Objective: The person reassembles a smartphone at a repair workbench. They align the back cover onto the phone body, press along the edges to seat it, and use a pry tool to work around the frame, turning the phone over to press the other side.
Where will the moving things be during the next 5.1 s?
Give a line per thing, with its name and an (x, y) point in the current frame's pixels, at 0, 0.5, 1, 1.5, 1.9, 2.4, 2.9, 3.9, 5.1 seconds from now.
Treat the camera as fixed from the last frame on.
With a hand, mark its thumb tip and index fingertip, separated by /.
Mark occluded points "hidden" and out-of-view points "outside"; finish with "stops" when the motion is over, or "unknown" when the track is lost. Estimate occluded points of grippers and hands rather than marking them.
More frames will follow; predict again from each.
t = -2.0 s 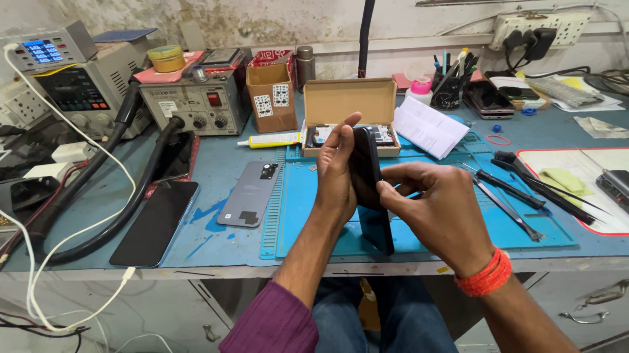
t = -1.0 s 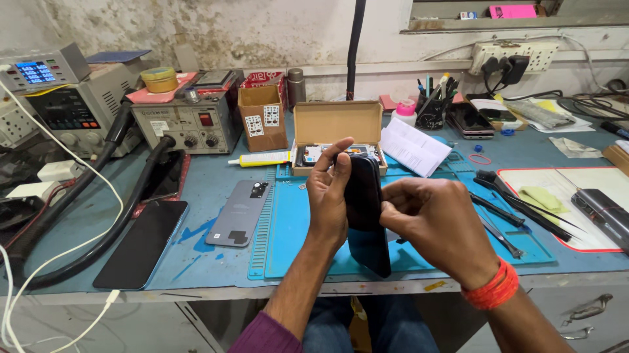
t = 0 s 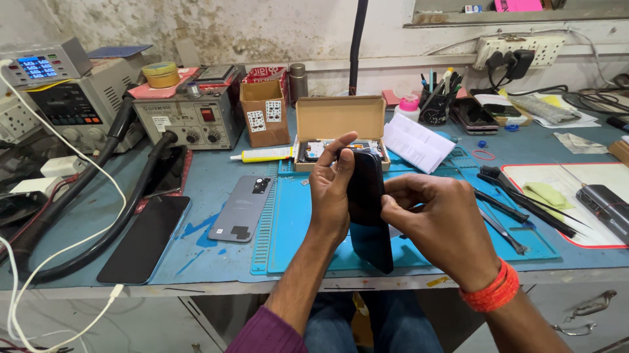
black smartphone: (369, 211) (369, 213) (374, 204) (387, 212) (386, 215) (377, 214) (363, 214) (366, 209) (396, 210)
left hand: (348, 153)/(355, 135) (349, 154)/(357, 135) (378, 179)/(363, 141) (398, 211)/(392, 169) (395, 217)/(391, 184) (379, 208)/(375, 186) (348, 173)/(358, 154) (353, 151)/(362, 134) (420, 223)/(393, 180)
right hand: (384, 200)/(382, 189) (386, 200)/(379, 184) (412, 201)/(406, 183) (438, 220)/(424, 206) (433, 225)/(424, 210) (420, 216)/(410, 199) (387, 213)/(381, 191) (386, 182)/(381, 184) (431, 205)/(415, 200)

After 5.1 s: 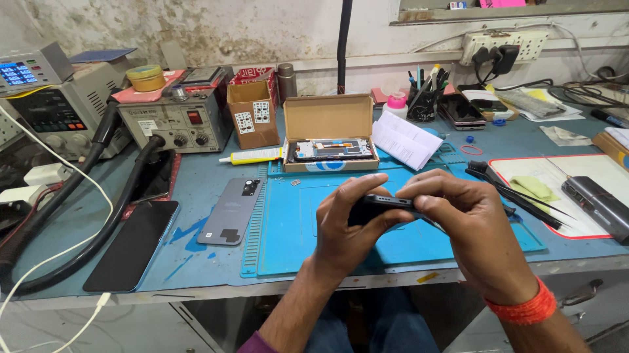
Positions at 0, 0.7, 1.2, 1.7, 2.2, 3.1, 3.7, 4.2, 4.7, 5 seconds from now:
black smartphone: (385, 208) (387, 212) (375, 210) (367, 216) (368, 214) (352, 203) (346, 202) (343, 203) (344, 210) (348, 212)
left hand: (410, 220)/(381, 178) (407, 224)/(377, 180) (388, 208)/(364, 174) (356, 177)/(352, 160) (370, 175)/(351, 140) (360, 151)/(348, 150) (338, 147)/(332, 148) (338, 153)/(333, 149) (339, 169)/(338, 144) (350, 178)/(344, 145)
right hand: (420, 202)/(404, 198) (428, 206)/(410, 200) (425, 217)/(411, 206) (398, 217)/(389, 200) (397, 203)/(389, 184) (380, 251)/(373, 218) (411, 175)/(383, 169) (410, 164)/(386, 172) (380, 237)/(371, 226) (371, 238)/(365, 216)

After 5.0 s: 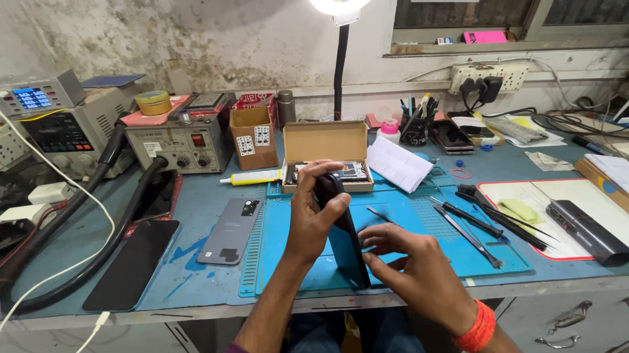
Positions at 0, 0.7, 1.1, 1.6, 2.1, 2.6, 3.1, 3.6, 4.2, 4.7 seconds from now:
left hand: (346, 199)/(340, 168) (368, 208)/(353, 179) (369, 207)/(355, 180) (362, 203)/(352, 177) (358, 195)/(346, 173) (357, 191)/(345, 169) (354, 187)/(340, 170) (354, 186)/(340, 167) (344, 182)/(332, 167) (341, 183)/(328, 167)
right hand: (366, 258)/(360, 236) (373, 256)/(364, 228) (375, 255)/(363, 232) (374, 252)/(361, 213) (377, 268)/(366, 247) (379, 275)/(363, 234) (382, 275)/(362, 235) (381, 272)/(362, 233) (380, 269)/(367, 235) (378, 274)/(365, 247)

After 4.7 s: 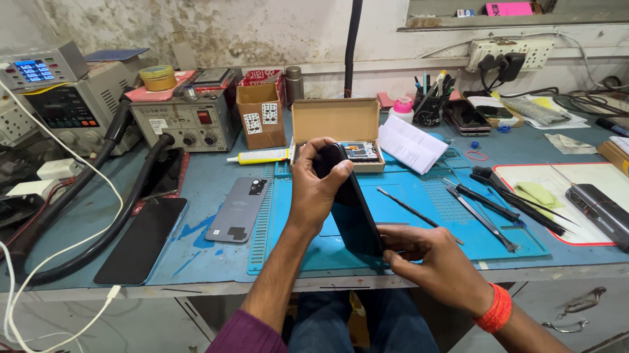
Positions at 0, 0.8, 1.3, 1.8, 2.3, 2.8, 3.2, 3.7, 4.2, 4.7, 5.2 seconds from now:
black smartphone: (352, 204) (349, 200) (348, 199) (347, 199) (346, 198) (339, 191) (337, 192) (332, 199) (333, 197) (330, 201) (326, 205)
left hand: (351, 164)/(338, 147) (342, 159)/(329, 144) (340, 158)/(327, 145) (336, 158)/(326, 145) (336, 158)/(326, 147) (375, 230)/(299, 164) (367, 225)/(299, 169) (336, 203)/(319, 180) (349, 201)/(316, 174) (356, 205)/(298, 187) (352, 210)/(296, 189)
right hand: (386, 256)/(373, 229) (385, 250)/(370, 218) (385, 248)/(372, 214) (386, 247)/(367, 214) (386, 244)/(369, 213) (385, 247)/(376, 217) (384, 242)/(368, 213) (388, 214)/(376, 201) (380, 221)/(370, 203) (383, 222)/(371, 196) (375, 226)/(365, 203)

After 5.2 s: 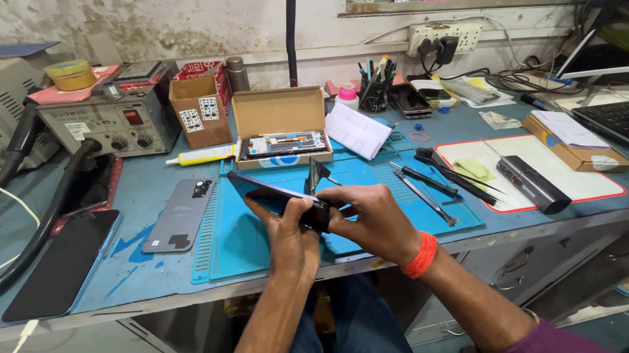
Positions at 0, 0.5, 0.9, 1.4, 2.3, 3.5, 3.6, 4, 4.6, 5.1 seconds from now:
black smartphone: (279, 200) (292, 195) (299, 207) (310, 209) (348, 213) (321, 217) (323, 221) (355, 224) (354, 219) (353, 214)
metal tweezers: (425, 197) (425, 197) (425, 197) (425, 197) (425, 197) (418, 188) (416, 191) (415, 96) (386, 74) (380, 70)
left hand: (305, 203)/(248, 187) (323, 198)/(254, 193) (311, 232)/(275, 194) (340, 202)/(346, 194) (342, 212)/(361, 185) (351, 207)/(362, 195) (349, 211)/(360, 200) (349, 223)/(363, 213) (351, 226)/(365, 222) (340, 216)/(359, 205)
right hand: (329, 216)/(318, 194) (352, 198)/(341, 182) (359, 203)/(348, 188) (365, 213)/(353, 195) (367, 213)/(354, 200) (429, 205)/(446, 204) (430, 206)/(446, 207) (412, 113)/(409, 113) (375, 83)/(377, 88) (369, 77)/(371, 81)

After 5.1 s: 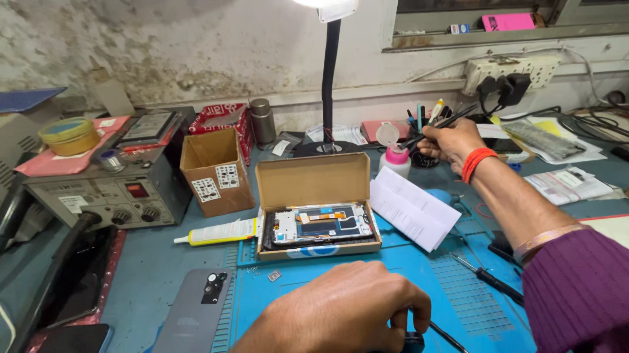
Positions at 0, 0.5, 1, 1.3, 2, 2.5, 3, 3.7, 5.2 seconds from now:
black smartphone: (411, 342) (405, 343) (375, 329) (337, 328) (325, 334) (325, 336) (326, 338) (326, 339) (358, 309)
metal tweezers: (439, 126) (443, 132) (445, 128) (459, 155) (459, 282) (487, 293) outside outside (474, 333)
left hand: (394, 345)/(418, 325) (382, 340)/(404, 329) (384, 323)/(391, 307) outside/(382, 300) outside/(375, 313) outside/(376, 315) (389, 344)/(378, 319) (388, 336)/(379, 321) (417, 298)/(406, 298)
right hand: (415, 121)/(417, 125) (414, 124)/(417, 128) (420, 119)/(418, 126) (446, 149)/(443, 157) (454, 281)/(450, 277) (462, 301)/(475, 289) outside outside (465, 330)/(462, 315)

